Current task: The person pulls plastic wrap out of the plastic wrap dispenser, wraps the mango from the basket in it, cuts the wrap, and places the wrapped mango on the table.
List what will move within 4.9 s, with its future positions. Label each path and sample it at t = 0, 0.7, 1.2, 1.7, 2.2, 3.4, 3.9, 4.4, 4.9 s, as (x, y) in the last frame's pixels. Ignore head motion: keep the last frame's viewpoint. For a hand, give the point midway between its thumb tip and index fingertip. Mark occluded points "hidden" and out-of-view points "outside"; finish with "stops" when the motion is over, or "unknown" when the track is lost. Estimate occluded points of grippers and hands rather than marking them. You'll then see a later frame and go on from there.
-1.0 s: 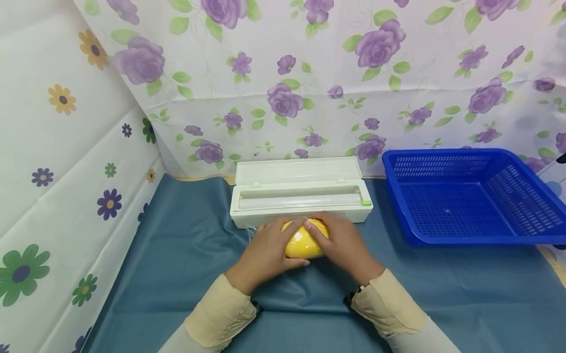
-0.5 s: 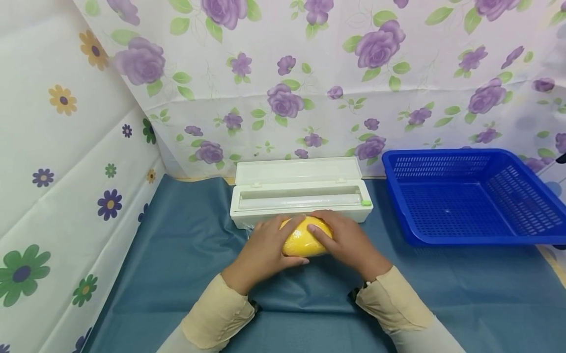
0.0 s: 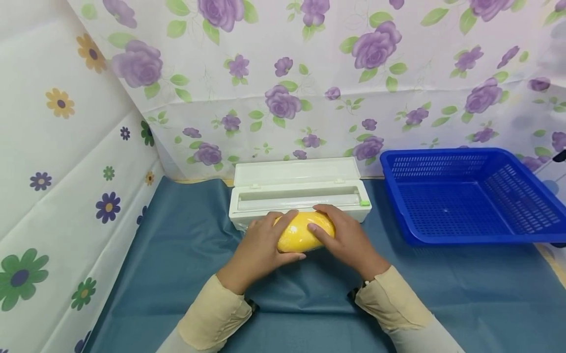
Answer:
yellow mango in plastic wrap: (304, 231) (305, 227) (303, 227) (312, 228) (316, 229) (305, 227) (303, 225) (302, 220) (299, 225)
left hand: (298, 232) (297, 229) (297, 229) (303, 230) (306, 232) (290, 227) (280, 223) (283, 221) (279, 209)
right hand: (307, 217) (312, 210) (317, 207) (324, 202) (334, 204) (315, 207) (316, 206) (318, 204) (312, 207)

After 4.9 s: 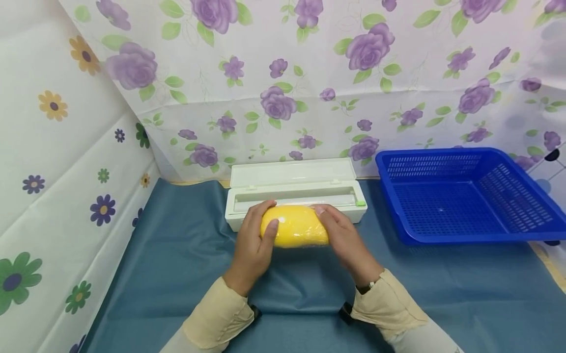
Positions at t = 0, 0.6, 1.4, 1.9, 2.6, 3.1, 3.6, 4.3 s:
yellow mango in plastic wrap: (295, 226) (295, 226) (288, 230) (286, 235) (293, 228) (304, 222) (302, 221) (302, 238)
left hand: (275, 210) (267, 202) (267, 206) (265, 210) (267, 203) (292, 218) (288, 220) (292, 236)
right hand: (308, 208) (308, 208) (303, 209) (301, 215) (308, 205) (317, 199) (306, 215) (307, 235)

